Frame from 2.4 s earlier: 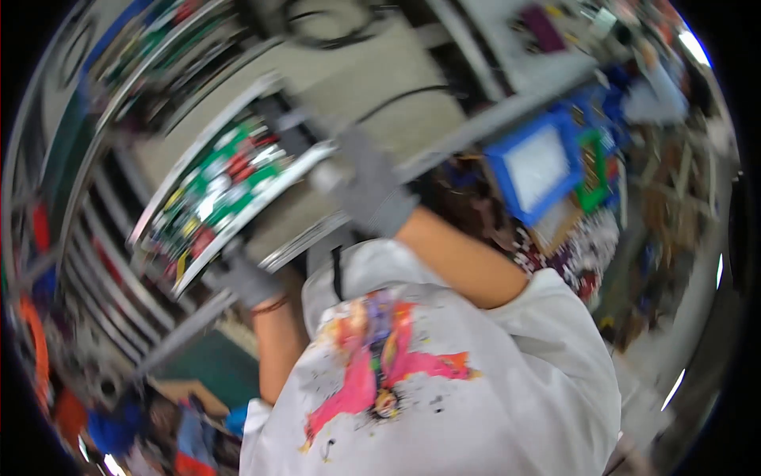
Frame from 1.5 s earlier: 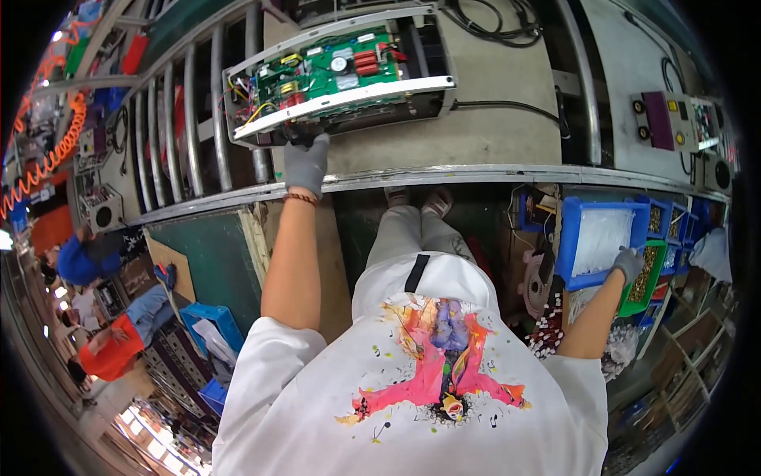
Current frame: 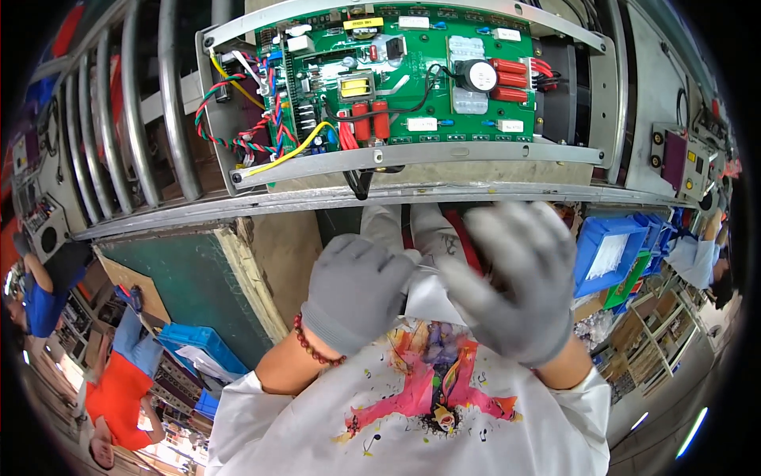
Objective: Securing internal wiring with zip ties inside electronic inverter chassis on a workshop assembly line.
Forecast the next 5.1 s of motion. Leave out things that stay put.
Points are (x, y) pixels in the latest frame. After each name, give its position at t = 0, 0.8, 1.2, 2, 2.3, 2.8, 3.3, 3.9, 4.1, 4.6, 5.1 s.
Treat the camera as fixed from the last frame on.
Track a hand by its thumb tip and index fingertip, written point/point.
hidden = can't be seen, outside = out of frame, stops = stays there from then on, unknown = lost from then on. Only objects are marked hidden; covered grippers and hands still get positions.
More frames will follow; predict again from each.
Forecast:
long white zip tie: hidden (443, 205) (335, 224) hidden hidden (360, 220) (344, 214) (366, 196) (375, 189) (398, 170) (375, 189)
left hand: (390, 282)/(412, 253) (342, 223)/(338, 191) (343, 244)/(352, 231) (334, 181)/(330, 167) (346, 187)/(346, 167) (365, 198)/(359, 188) (354, 192)/(362, 179) (346, 172)/(345, 164) (351, 171)/(347, 163) (399, 207)/(380, 185) (374, 197)/(368, 187)
right hand: (480, 274)/(477, 251) (464, 225)/(462, 208) (365, 272)/(363, 255) (438, 181)/(391, 141) (414, 167)/(357, 136) (423, 148)/(384, 130) (421, 151)/(385, 133) (428, 130)/(372, 96) (425, 138)/(381, 109) (423, 162)/(371, 116) (401, 208)/(374, 186)

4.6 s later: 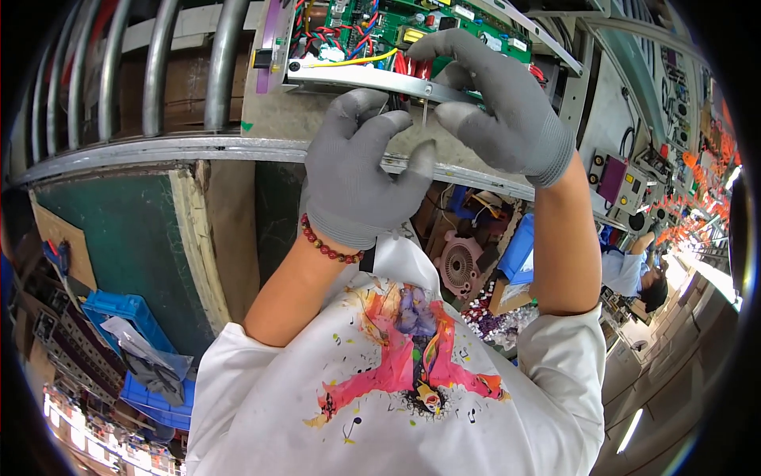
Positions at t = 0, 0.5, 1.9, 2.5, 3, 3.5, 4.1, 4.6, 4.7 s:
long white zip tie: (424, 112) (394, 125) (371, 133) (385, 109) (378, 100) (365, 103) (364, 105) (299, 93) (299, 93)
left hand: (414, 144)/(407, 120) (389, 134)/(387, 124) (364, 140)/(383, 100) (363, 136)/(394, 88) (404, 150)/(433, 114) (368, 87)/(386, 66) (373, 78)/(395, 60) (387, 82)/(350, 56) (372, 74)/(338, 56)
right hand: (450, 109)/(421, 62) (417, 145)/(404, 118) (396, 140)/(399, 127) (386, 150)/(382, 128) (394, 131)/(405, 112) (369, 144)/(382, 136) (392, 161)/(405, 160) (495, 277)/(505, 273) (509, 288)/(519, 287)

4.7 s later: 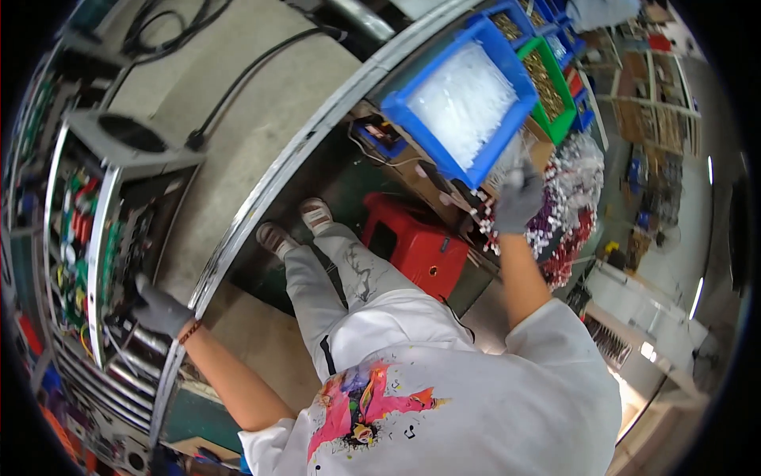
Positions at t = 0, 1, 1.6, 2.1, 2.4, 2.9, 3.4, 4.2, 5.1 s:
short white zip tie: hidden hidden (193, 281) (167, 299) (181, 278) (151, 289) (149, 290) (152, 300) (159, 291)
left hand: (134, 272)/(128, 280) (136, 295)/(130, 305) (144, 285)/(135, 294) (167, 329)/(180, 305) (184, 311)/(182, 307) (159, 304)/(152, 290) (168, 287)/(160, 277) (159, 283)/(148, 275) (154, 290)/(156, 279)
right hand: (495, 177)/(506, 162) (430, 126)/(432, 117) (193, 286)/(176, 271) (166, 295)/(166, 288) (185, 296)/(177, 292) (147, 288)/(136, 288) (147, 286)/(130, 289) (146, 288)/(134, 289) (167, 284)/(158, 285)

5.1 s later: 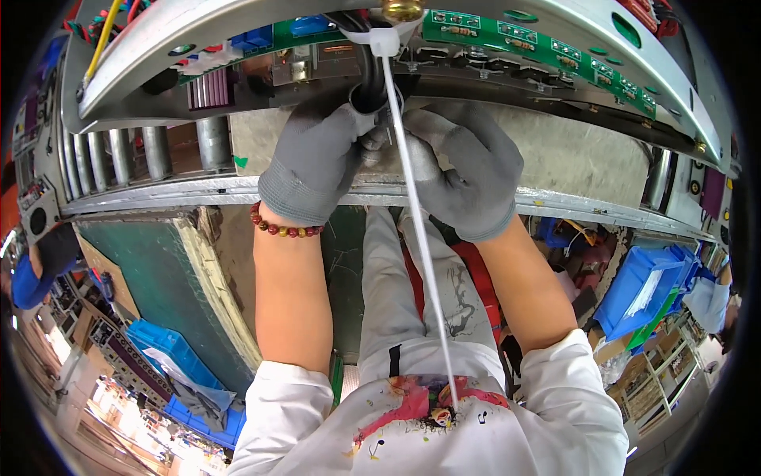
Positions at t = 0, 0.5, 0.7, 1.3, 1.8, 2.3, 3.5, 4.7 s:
short white zip tie: (378, 124) (386, 131) (385, 128) (386, 121) (403, 98) (400, 91) (382, 129) (398, 119)
left hand: (369, 112)/(384, 104) (354, 110)/(378, 101) (359, 108)/(383, 106) (367, 118)/(386, 95) (367, 116)/(380, 101) (354, 113)/(351, 89) (424, 168)/(419, 150) (384, 111)/(363, 78)
right hand: (411, 138)/(413, 124) (402, 147)/(409, 130) (405, 144)/(410, 129) (401, 142)/(404, 124) (399, 163)/(393, 146) (370, 139)/(384, 119) (398, 113)/(400, 120) (407, 131)/(408, 133)

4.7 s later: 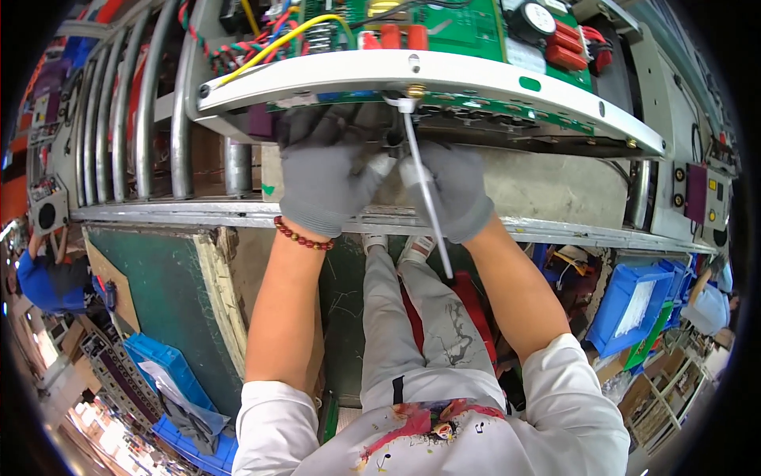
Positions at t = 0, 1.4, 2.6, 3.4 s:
short white zip tie: hidden hidden (529, 208) (509, 162)
left hand: (386, 152)/(370, 126) (498, 305)/(498, 296) (426, 129)/(419, 119) (470, 138)/(464, 142)
right hand: (403, 168)/(404, 170) (627, 316)/(631, 306) (530, 232)/(520, 218) (507, 177)/(508, 180)

